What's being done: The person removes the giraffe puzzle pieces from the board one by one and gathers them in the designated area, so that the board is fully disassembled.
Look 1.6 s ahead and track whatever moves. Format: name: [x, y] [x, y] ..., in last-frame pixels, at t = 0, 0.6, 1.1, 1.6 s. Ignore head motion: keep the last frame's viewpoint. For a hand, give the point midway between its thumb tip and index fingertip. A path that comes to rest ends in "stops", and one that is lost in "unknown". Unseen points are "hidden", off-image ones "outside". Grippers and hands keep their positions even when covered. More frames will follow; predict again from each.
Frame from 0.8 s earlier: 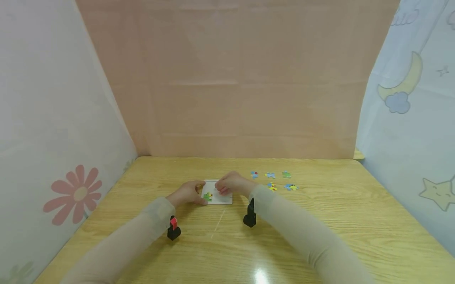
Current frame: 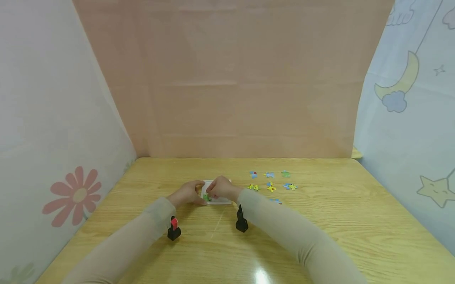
green and yellow puzzle piece: [207, 197] [207, 197] [207, 196] [212, 189]
right hand: [209, 197] [210, 198] [210, 194] [217, 188]

